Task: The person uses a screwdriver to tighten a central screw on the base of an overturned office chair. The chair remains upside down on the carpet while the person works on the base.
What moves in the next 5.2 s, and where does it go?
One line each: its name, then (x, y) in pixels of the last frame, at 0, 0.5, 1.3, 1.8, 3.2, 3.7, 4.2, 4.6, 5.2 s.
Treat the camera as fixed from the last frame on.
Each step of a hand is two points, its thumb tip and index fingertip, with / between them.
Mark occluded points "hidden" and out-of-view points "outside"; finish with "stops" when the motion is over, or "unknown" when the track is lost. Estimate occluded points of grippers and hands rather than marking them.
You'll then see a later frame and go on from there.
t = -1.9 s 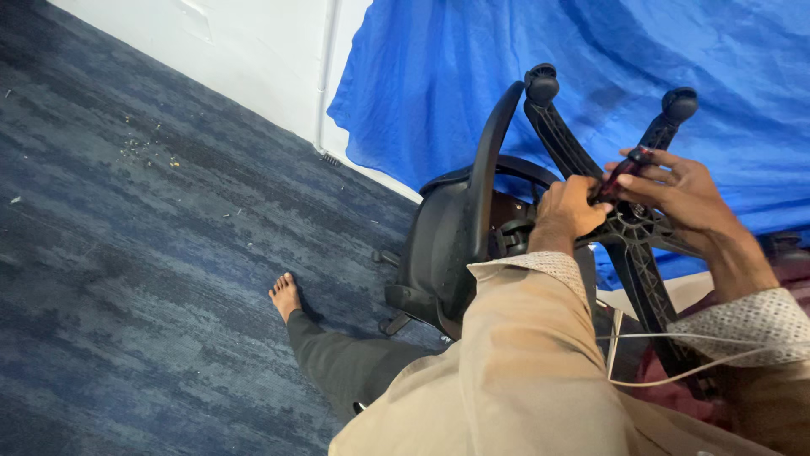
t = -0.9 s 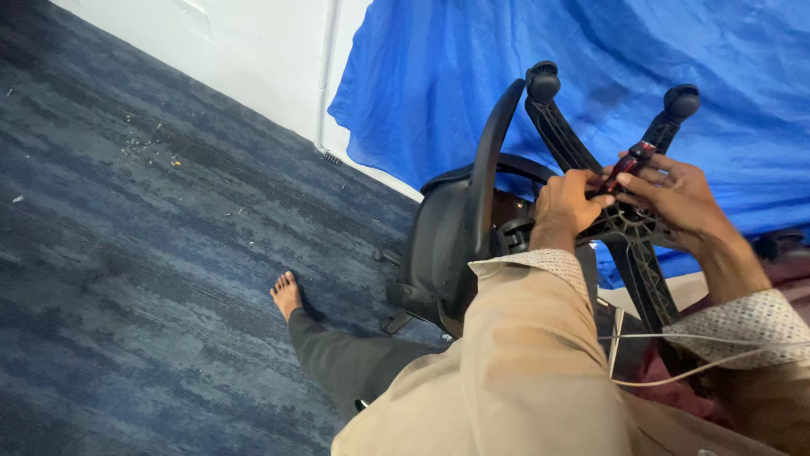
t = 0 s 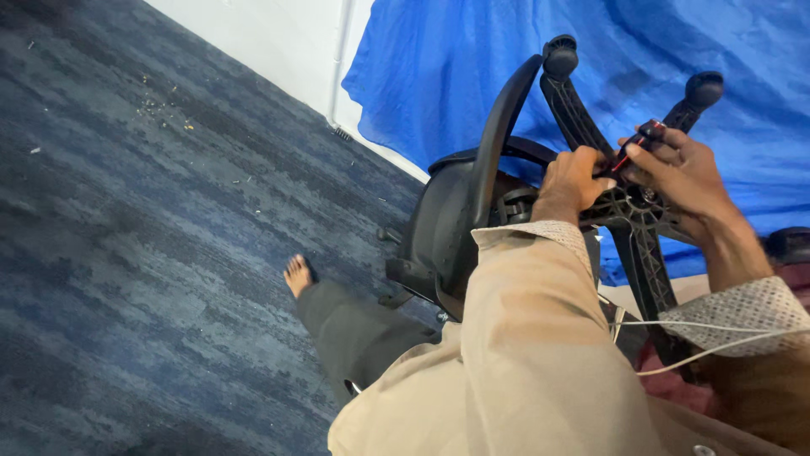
left hand: (616, 183)/(601, 156) (618, 190)/(605, 169) (621, 194)/(616, 178) (615, 187)/(606, 169) (618, 182)/(603, 162) (614, 177)/(598, 158) (612, 182)/(595, 160) (616, 184)/(597, 164) (611, 173)/(595, 153)
right hand: (635, 147)/(639, 134) (624, 143)/(627, 138) (638, 156)/(647, 136) (634, 149)/(640, 132) (634, 141)/(635, 129) (640, 137)/(641, 133) (630, 138)/(633, 128) (618, 146)/(629, 149) (637, 139)/(638, 128)

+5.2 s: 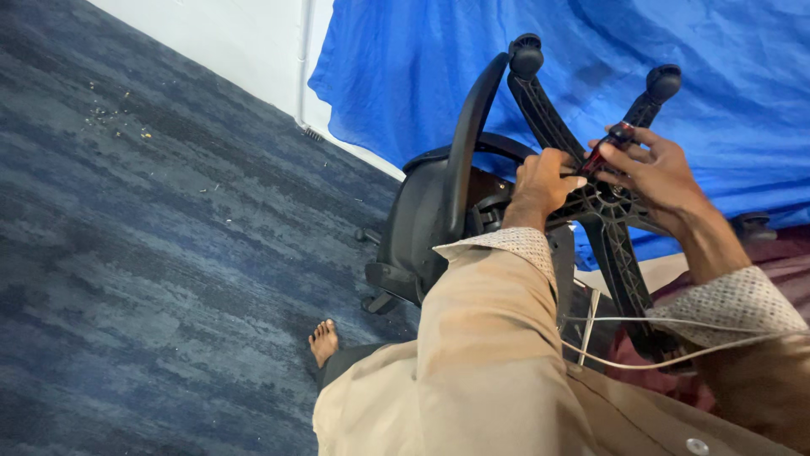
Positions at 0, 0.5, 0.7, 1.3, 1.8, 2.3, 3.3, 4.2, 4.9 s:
red and black screwdriver: (597, 156) (593, 155) (592, 155) (596, 154) (593, 154) (592, 153) (594, 158) (652, 150) (661, 178)
left hand: (585, 179)/(569, 160) (582, 182)/(567, 161) (583, 194)/(564, 172) (588, 189)/(567, 168) (590, 191)/(571, 172) (594, 187)/(573, 171) (586, 182)/(574, 167) (573, 194)/(559, 175) (561, 204)/(564, 197)
right hand: (609, 148)/(609, 137) (602, 144)/(602, 137) (595, 152)/(599, 140) (592, 149)/(602, 141) (595, 149)/(600, 138) (603, 150)/(604, 133) (601, 153)/(600, 132) (672, 127)/(684, 119) (683, 161)/(698, 151)

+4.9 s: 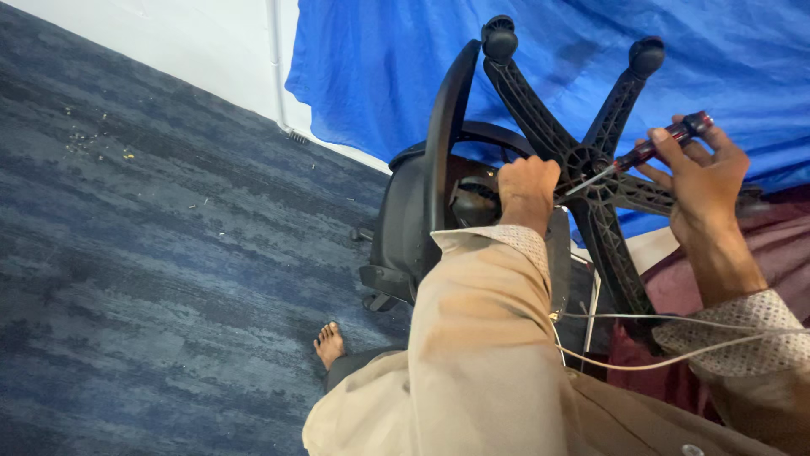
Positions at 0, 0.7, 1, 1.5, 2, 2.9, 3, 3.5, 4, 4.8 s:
red and black screwdriver: (639, 153) (599, 146) (583, 146) (584, 136) (576, 131) (559, 130) (565, 131) (566, 125) stops
left hand: (543, 187)/(546, 180) (522, 190)/(524, 172) (526, 189)/(526, 174) (527, 188)/(524, 175) (569, 169)/(544, 151) (562, 159)/(540, 153) (565, 156)/(539, 151) (566, 158)/(543, 142) (560, 156)/(541, 146) (556, 153)/(537, 145)
right hand: (659, 133)/(673, 121) (621, 127)/(634, 112) (591, 128)/(604, 108) (598, 111)/(609, 90) (563, 123)/(583, 113) (572, 125)/(573, 98) (567, 121)/(582, 98) (573, 119)/(580, 91) (568, 122)/(570, 89) (556, 120)/(572, 105)

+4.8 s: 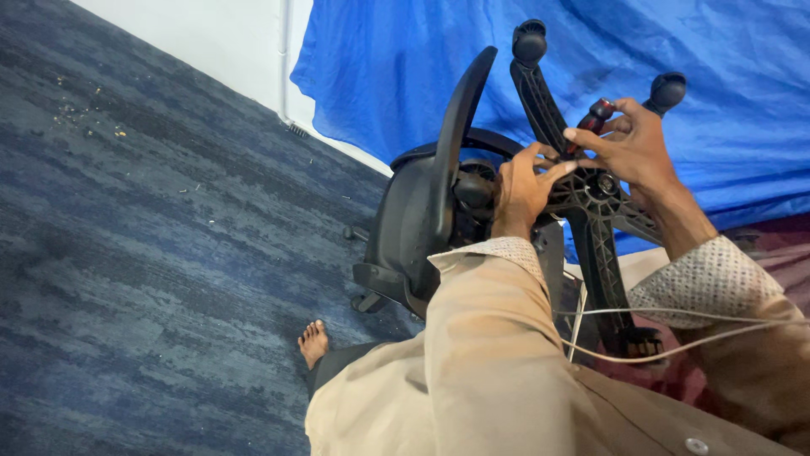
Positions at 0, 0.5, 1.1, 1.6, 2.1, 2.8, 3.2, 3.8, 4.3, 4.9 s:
red and black screwdriver: (581, 134) (583, 136) (586, 137) (632, 148) (667, 162) (681, 177) (673, 186) (670, 200) (654, 239) (654, 234)
black office chair with five-wheel base: (559, 196) (561, 196) (560, 196) (561, 194) (556, 195) (550, 185) (553, 179) (563, 188) (559, 193) (555, 187)
left hand: (571, 165)/(553, 156) (577, 170)/(554, 156) (576, 168)/(555, 160) (556, 181)/(551, 179) (528, 204)/(535, 195) (532, 173)/(538, 176) (581, 206)/(563, 169) (568, 246)/(551, 223) (538, 257)/(534, 252) (608, 320)/(601, 318)
right hand: (574, 132)/(590, 119) (583, 133)/(601, 107) (573, 131)/(598, 109) (645, 128)/(649, 125) (681, 139)/(682, 143) (696, 160)/(698, 163) (685, 170)/(685, 170) (666, 171)/(668, 177) (625, 231)/(636, 241) (623, 224)/(633, 228)

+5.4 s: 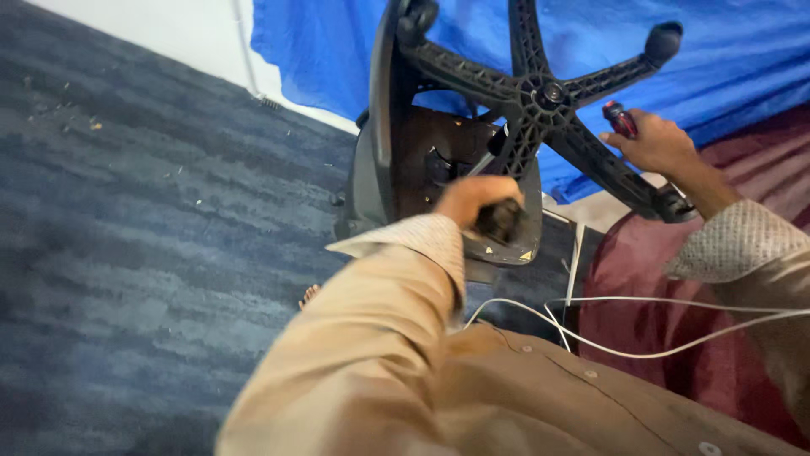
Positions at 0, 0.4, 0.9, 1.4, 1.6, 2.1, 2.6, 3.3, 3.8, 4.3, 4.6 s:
red and black screwdriver: (628, 130) (594, 140) (554, 161) (582, 159) (615, 128) (623, 95) (600, 108) (590, 108) (588, 105) (589, 106) (593, 111)
black office chair with five-wheel base: (509, 127) (504, 111) (500, 123) (502, 128) (503, 126) (501, 114) (490, 118) stops
left hand: (514, 208)/(501, 211) (452, 120)/(423, 118) (407, 77)/(369, 53) (538, 202)/(503, 191) (515, 214)/(490, 203) (589, 104)/(577, 132) (554, 98)/(566, 98) (558, 95)/(560, 100) (571, 94)/(568, 99) (572, 93)/(573, 94) (577, 100)/(582, 100)
right hand: (605, 140)/(628, 129) (572, 151)/(588, 156) (528, 172)/(553, 180) (546, 158)/(556, 175) (608, 102)/(603, 118) (620, 98)/(627, 88) (606, 117)/(608, 96) (593, 119)/(596, 111) (600, 129)/(606, 113) (600, 103)/(615, 126) (602, 119)/(609, 127)

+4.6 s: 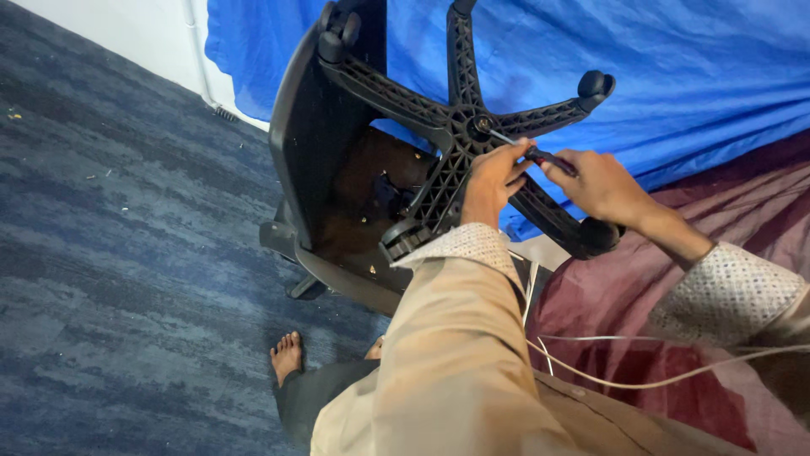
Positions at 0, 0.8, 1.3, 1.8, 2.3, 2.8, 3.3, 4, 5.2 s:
black office chair with five-wheel base: (439, 151) (440, 153) (445, 156) (440, 159) (440, 157) (440, 161) (442, 171) (438, 166) (439, 163)
left hand: (523, 143)/(528, 144) (514, 138)/(516, 141) (518, 140)/(519, 140) (513, 141)/(509, 150) (521, 143)/(522, 142) stops
right hand: (544, 165)/(551, 173) (544, 148)/(545, 170) (555, 152)/(554, 150) (549, 166)/(545, 144) (553, 174)/(552, 144) (544, 152)/(538, 152) (544, 161)/(543, 156) (548, 162)/(548, 170) (551, 169)/(546, 150)

